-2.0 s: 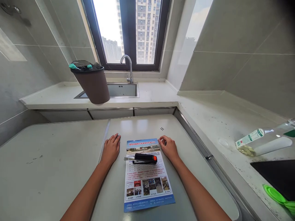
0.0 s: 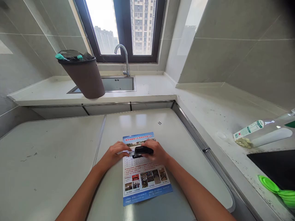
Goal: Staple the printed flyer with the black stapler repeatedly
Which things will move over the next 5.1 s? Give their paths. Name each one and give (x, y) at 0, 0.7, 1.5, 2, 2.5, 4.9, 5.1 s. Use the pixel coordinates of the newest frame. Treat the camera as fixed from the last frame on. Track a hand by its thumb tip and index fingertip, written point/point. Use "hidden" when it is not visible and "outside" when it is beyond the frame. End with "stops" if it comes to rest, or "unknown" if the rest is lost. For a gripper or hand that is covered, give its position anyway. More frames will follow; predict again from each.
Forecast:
black stapler: (143, 151) (159, 151) (169, 148) (161, 148) (107, 157) stops
printed flyer: (144, 167) (164, 165) (174, 160) (166, 162) (172, 160) stops
left hand: (129, 153)/(131, 152) (105, 134)/(105, 143) (92, 134)/(88, 143) (88, 134)/(85, 143) (79, 134)/(82, 144) (83, 134)/(84, 144) (83, 134)/(84, 144)
right hand: (142, 155)/(140, 149) (161, 154)/(157, 149) (169, 150)/(167, 143) (162, 151)/(160, 145) (183, 131)/(180, 136) (180, 162)/(172, 152) (168, 125)/(164, 121)

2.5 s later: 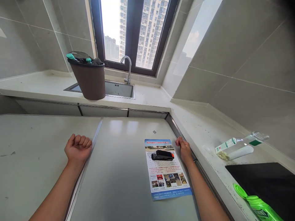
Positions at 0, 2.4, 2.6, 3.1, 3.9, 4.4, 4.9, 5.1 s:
printed flyer: (165, 168) (165, 168) (165, 168) (165, 168) (107, 178) (103, 176) stops
small strip of staples: (154, 132) (154, 132) (154, 132) (157, 133) (129, 132) (110, 132) stops
left hand: (76, 135)/(75, 146) (79, 135)/(77, 146) (80, 135)/(78, 146) (78, 136)/(77, 147) (73, 137)/(73, 148) stops
right hand: (176, 141)/(173, 146) (178, 168)/(171, 159) (164, 134)/(160, 131) (156, 141)/(153, 135) (110, 142)/(110, 133) (112, 141)/(116, 132) (136, 135)/(137, 143) (159, 140)/(158, 144)

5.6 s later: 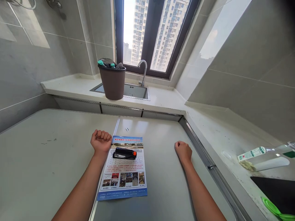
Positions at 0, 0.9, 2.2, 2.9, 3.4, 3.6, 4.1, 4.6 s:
black stapler: (125, 153) (122, 154) (147, 152) (149, 151) stops
printed flyer: (125, 166) (125, 166) (149, 165) (151, 161) stops
left hand: (99, 129)/(98, 139) (99, 130)/(99, 139) (136, 149)/(132, 154) (139, 155)/(141, 148) stops
right hand: (178, 143)/(176, 147) (121, 159)/(120, 148) (149, 158)/(147, 149) (151, 153)/(150, 148) (164, 145)/(159, 151) (163, 145)/(162, 155) (161, 145)/(164, 154) (160, 145)/(164, 154)

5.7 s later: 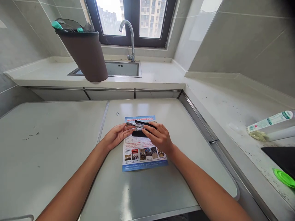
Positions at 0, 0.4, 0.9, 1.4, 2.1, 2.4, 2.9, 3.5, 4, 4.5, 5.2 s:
small strip of staples: hidden hidden (126, 129) hidden hidden hidden hidden (173, 121) (174, 121) (171, 119) (167, 114)
left hand: (127, 124)/(133, 123) (127, 127)/(132, 123) (128, 127)/(132, 123) (121, 122)/(123, 117) (126, 138)/(132, 135) (135, 144)/(138, 140) (134, 145)/(133, 139) (116, 120)/(115, 125) (114, 123)/(113, 117) (116, 125)/(123, 115) (116, 123)/(119, 123)
right hand: (148, 132)/(142, 132) (145, 136)/(139, 136) (148, 134)/(140, 132) (146, 135)/(145, 131) (142, 140)/(137, 135) (139, 147)/(132, 143) (138, 147)/(131, 145) (167, 117)/(166, 118) (170, 119)/(169, 120) (169, 120)/(168, 115) (167, 120)/(165, 118)

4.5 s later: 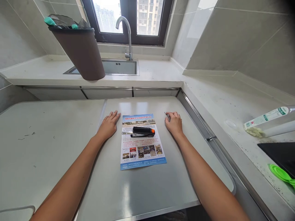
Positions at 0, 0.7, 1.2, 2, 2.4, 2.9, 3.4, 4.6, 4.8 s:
small strip of staples: (168, 117) (165, 112) stops
left hand: (113, 124)/(120, 114) (114, 122)/(116, 122) (124, 124)/(126, 124) (129, 130)/(131, 128) (131, 134)/(132, 132) (131, 134)/(131, 132) (127, 134)/(130, 134) (130, 133)/(128, 130) (132, 132)/(130, 129)
right hand: (167, 118)/(166, 113) (165, 118)/(163, 116) (152, 124)/(148, 124) (144, 135)/(141, 128) (145, 135)/(141, 128) (145, 135)/(141, 128) (144, 135)/(140, 128) (145, 135)/(141, 128) (142, 135)/(139, 130)

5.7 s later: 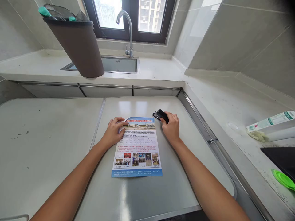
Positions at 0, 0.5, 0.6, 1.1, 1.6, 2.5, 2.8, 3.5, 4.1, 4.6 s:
black stapler: (161, 116) (158, 118) (157, 119) (154, 125) (150, 124) (148, 125) (148, 125) (148, 126) (157, 118) (134, 134)
printed flyer: (139, 145) (135, 148) (134, 147) (132, 145) (131, 145) (128, 145) (128, 145) (130, 145) (132, 149) (138, 152)
left hand: (124, 129)/(129, 124) (119, 123)/(123, 122) (117, 122)/(122, 120) (116, 122)/(120, 119) (116, 122)/(121, 120) (117, 122)/(121, 121) (117, 122)/(121, 121) (117, 122)/(121, 121) (119, 125)/(124, 123) (118, 121)/(119, 120)
right hand: (162, 118)/(162, 112) (161, 120)/(159, 114) (160, 121)/(157, 115) (151, 124)/(150, 121) (151, 125)/(146, 121) (150, 126)/(145, 122) (150, 126)/(145, 123) (151, 127)/(144, 123) (163, 122)/(159, 115) (139, 138)/(134, 131)

